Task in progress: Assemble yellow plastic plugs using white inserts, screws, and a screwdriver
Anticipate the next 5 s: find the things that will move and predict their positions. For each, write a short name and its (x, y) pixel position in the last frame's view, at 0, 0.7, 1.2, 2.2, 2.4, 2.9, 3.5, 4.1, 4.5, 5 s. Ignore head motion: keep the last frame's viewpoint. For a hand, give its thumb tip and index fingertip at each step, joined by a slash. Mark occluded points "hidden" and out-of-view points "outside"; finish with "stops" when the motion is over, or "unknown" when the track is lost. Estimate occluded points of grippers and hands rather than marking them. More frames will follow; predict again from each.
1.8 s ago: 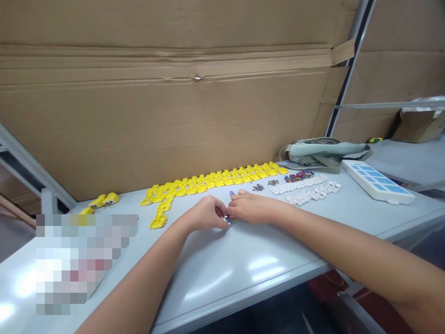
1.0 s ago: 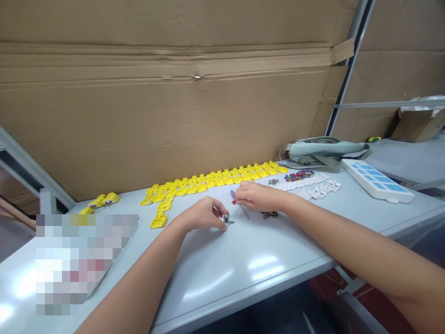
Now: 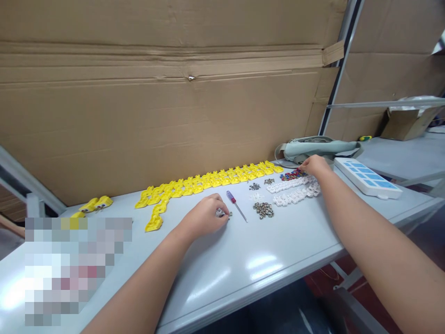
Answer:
white plug insert: (221, 212) (221, 214) (221, 214) (222, 217) (223, 217) (223, 216) (223, 215) (232, 196) (245, 183) (275, 169)
left hand: (225, 217)/(231, 219) (249, 210)/(251, 211) (223, 221)/(232, 203) (223, 224)/(219, 225) (225, 223)/(227, 217) (225, 223)/(230, 217) (226, 223)/(228, 217) (232, 205)/(232, 191) (230, 203)/(232, 190) (217, 195)/(215, 187)
right hand: (298, 168)/(300, 170) (272, 164)/(270, 165) (254, 180)/(251, 183) (233, 215)/(223, 224) (240, 206)/(232, 209) (267, 202)/(257, 205) (304, 166)/(305, 166) (223, 203)/(227, 199) (239, 196)/(239, 189) (266, 179)/(274, 173)

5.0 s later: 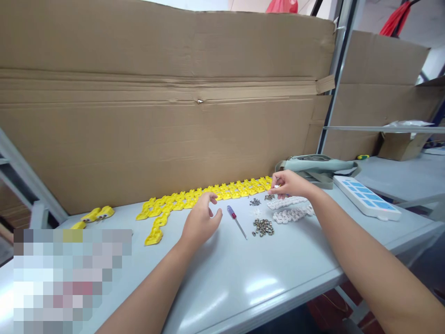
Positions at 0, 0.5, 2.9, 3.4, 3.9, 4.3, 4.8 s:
purple-handled screwdriver: (236, 221) (236, 221) (236, 221) (229, 200) (241, 188) (243, 193) (238, 204)
white plug insert: (275, 186) (293, 178) hidden hidden hidden hidden hidden
yellow plug body: (105, 213) (105, 213) hidden hidden (118, 178) (235, 226) (236, 230)
right hand: (267, 195)/(275, 189) (288, 183)/(292, 180) (231, 213)/(226, 211) (230, 184)/(230, 180) (244, 173)/(246, 179) (245, 179)/(251, 172) (233, 198)/(235, 186)

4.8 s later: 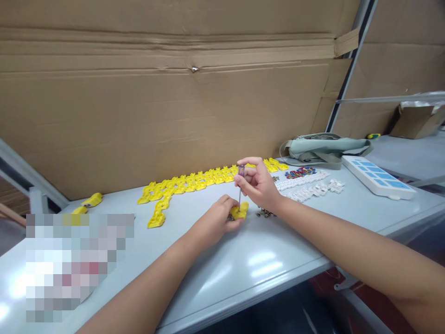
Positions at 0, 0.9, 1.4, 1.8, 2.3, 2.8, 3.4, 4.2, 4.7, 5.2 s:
purple-handled screwdriver: (241, 186) (238, 187) (236, 188) (237, 192) (234, 189) (234, 188) (232, 187) (231, 185) (235, 187) (241, 178)
yellow plug body: (239, 212) (239, 212) (240, 212) (239, 212) (239, 212) (238, 212) (239, 214) (240, 215) (240, 216) (239, 222)
right hand: (236, 179)/(238, 166) (240, 166)/(229, 172) (236, 170)/(228, 183) (235, 187)/(237, 188) (232, 185)/(232, 191) (230, 194)/(240, 194) (232, 197)/(228, 200) (232, 198)/(230, 204) (236, 199)/(234, 203) (240, 187)/(236, 191)

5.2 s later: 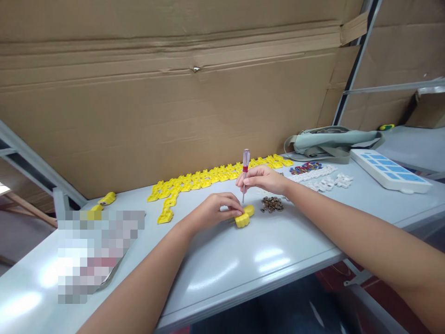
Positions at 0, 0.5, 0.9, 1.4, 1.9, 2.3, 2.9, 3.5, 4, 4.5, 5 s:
purple-handled screwdriver: (245, 174) (248, 169) (247, 171) (241, 179) (241, 186) (243, 187) (241, 189) (244, 187) (240, 188) (238, 191) (238, 185)
left hand: (242, 214)/(244, 217) (228, 220)/(235, 224) (234, 220)/(238, 222) (246, 227)/(247, 216) (244, 225)/(245, 217) (245, 225)/(245, 215) (245, 226)/(248, 214) (245, 226)/(248, 214) (245, 226)/(248, 213) (245, 226)/(249, 211) (245, 223)/(239, 205)
right hand: (244, 184)/(240, 188) (245, 177)/(242, 180) (244, 181)/(240, 179) (238, 182)/(234, 168) (238, 191)/(236, 176) (239, 193)/(235, 177) (238, 184)/(236, 170) (240, 171)/(238, 176) (237, 194)/(235, 190) (239, 199)/(242, 202) (237, 192)/(239, 194)

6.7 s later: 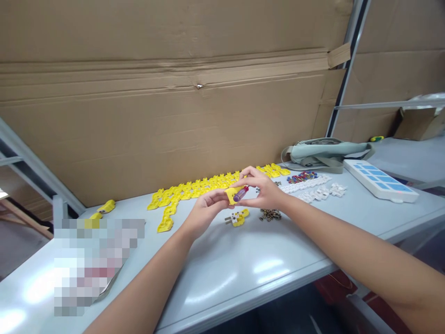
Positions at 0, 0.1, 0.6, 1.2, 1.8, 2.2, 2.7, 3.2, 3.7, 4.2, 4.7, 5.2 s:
purple-handled screwdriver: (246, 189) (245, 189) (243, 197) (240, 200) (242, 205) (242, 206) (239, 210) (244, 205) (245, 202) (268, 175) (278, 175) (278, 174)
yellow plug cover: (233, 195) (232, 195) (230, 199) (226, 192) (232, 200) (230, 198) (230, 199) (230, 196) (230, 196) (185, 201) (184, 207) (182, 208)
left hand: (230, 203)/(233, 196) (232, 201)/(234, 198) (231, 200)/(236, 201) (230, 199)/(229, 202) (230, 201)/(232, 202) (232, 195)/(232, 198) (232, 194)/(232, 198) (232, 196)/(227, 196) (233, 200)/(231, 204) (199, 205)/(193, 208) (183, 215)/(180, 217) (180, 213)/(183, 214)
right hand: (237, 204)/(232, 190) (237, 204)/(232, 191) (236, 205)/(227, 195) (236, 199)/(226, 190) (234, 197)/(237, 204) (235, 197)/(238, 204) (232, 199)/(229, 201) (234, 194)/(238, 201) (236, 200)/(235, 203) (260, 178)/(260, 176) (275, 182)/(277, 182) (275, 181)/(276, 182)

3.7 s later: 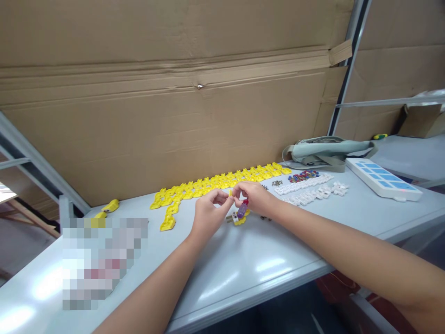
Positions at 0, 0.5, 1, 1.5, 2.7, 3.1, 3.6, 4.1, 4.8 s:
purple-handled screwdriver: (246, 201) (269, 174) (280, 174) (280, 174) (241, 194) stops
yellow plug cover: (231, 196) (188, 200) (187, 207) (184, 207) stops
left hand: (235, 199)/(232, 203) (201, 205)/(195, 208) (186, 214)/(182, 216) (183, 213)/(185, 214) (243, 230)/(241, 220) (243, 230)/(243, 219) (242, 230)/(244, 222) (240, 229)/(246, 221) (237, 232)/(247, 223)
right hand: (237, 199)/(236, 202) (262, 177)/(262, 175) (277, 181)/(279, 182) (276, 181)/(278, 181) (238, 191)/(235, 174) (237, 195)/(238, 178) (238, 183)/(248, 183) (239, 187)/(239, 183) (238, 196)/(243, 194)

